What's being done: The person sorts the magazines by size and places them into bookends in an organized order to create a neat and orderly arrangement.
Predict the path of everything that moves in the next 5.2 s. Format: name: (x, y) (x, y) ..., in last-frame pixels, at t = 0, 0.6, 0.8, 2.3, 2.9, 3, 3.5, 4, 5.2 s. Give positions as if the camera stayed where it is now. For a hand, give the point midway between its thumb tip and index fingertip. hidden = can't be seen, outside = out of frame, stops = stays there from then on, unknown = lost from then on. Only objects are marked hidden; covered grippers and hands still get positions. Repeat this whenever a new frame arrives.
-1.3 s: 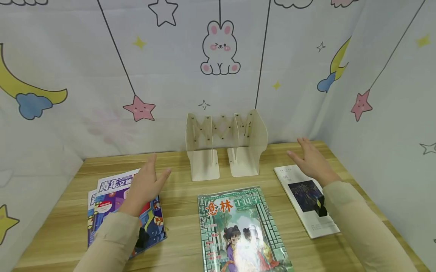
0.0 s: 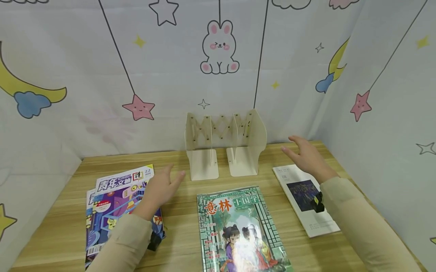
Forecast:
left hand: (176, 167) (181, 165) (179, 161) (177, 144) (183, 142) stops
right hand: (281, 142) (279, 143) (279, 144) (279, 164) (279, 174) (280, 177) (281, 189) (281, 191) (287, 188)

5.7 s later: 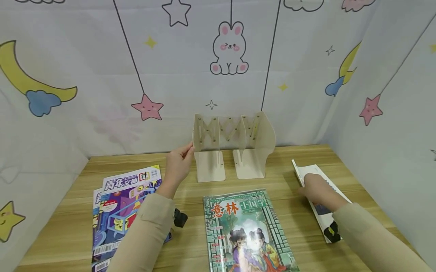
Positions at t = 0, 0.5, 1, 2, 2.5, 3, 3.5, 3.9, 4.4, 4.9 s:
white magazine with a pale green back cover: (324, 198) (321, 196) (320, 194) (320, 189) (317, 184) (319, 179) (322, 169) (323, 168) (326, 169) (326, 171)
right hand: (298, 191) (300, 190) (303, 187) (314, 181) (313, 180) (314, 176) (319, 172) (322, 177) (325, 185) (328, 187)

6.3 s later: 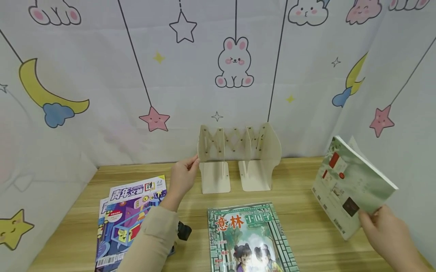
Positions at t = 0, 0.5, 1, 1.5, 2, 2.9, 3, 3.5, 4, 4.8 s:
white magazine with a pale green back cover: (347, 187) (342, 185) (336, 185) (327, 186) (319, 186) (299, 187) (296, 186) (281, 183) (268, 181) (252, 177)
right hand: (356, 207) (349, 205) (339, 206) (330, 208) (324, 212) (308, 212) (305, 211) (291, 208) (278, 205) (263, 197)

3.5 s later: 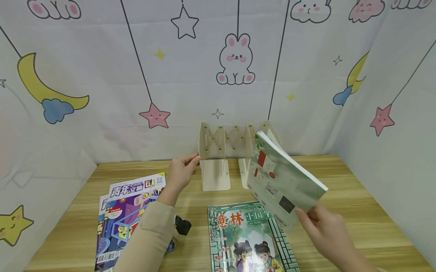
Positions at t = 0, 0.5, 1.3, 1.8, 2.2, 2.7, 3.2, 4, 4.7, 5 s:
white magazine with a pale green back cover: (281, 181) (269, 179) (253, 175) (246, 173) (241, 172) (234, 168) (231, 166) (227, 164) (226, 160) (227, 160)
right hand: (292, 205) (279, 202) (263, 195) (256, 192) (249, 189) (243, 185) (239, 182) (234, 179) (231, 179) (230, 177)

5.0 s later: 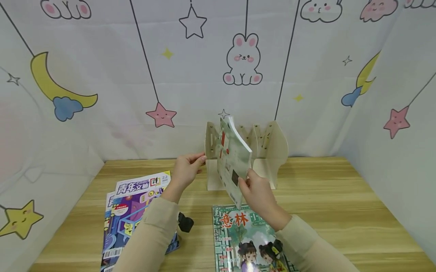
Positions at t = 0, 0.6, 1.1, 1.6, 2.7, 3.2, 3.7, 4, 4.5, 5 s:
white magazine with a pale green back cover: (233, 160) (232, 159) (231, 157) (229, 155) (219, 153) (216, 153) (213, 153) stops
left hand: (203, 155) (203, 155) (203, 155) (203, 155) (203, 155) (202, 155) (203, 156) (202, 157) (200, 159) (194, 160)
right hand: (236, 177) (234, 176) (233, 175) (231, 172) (223, 169) (216, 167) (212, 163) (209, 163) (208, 164) (210, 167)

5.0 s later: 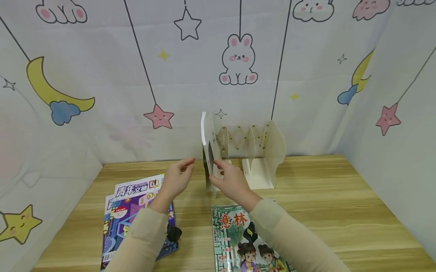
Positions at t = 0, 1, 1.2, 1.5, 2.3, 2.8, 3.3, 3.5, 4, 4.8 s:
left hand: (192, 161) (184, 167) (183, 167) (181, 169) (172, 172) (166, 174) (154, 183) (149, 186) (133, 201) unknown
right hand: (208, 167) (227, 164) (232, 162) (238, 161) (253, 155) (261, 152) (271, 146) (275, 144) stops

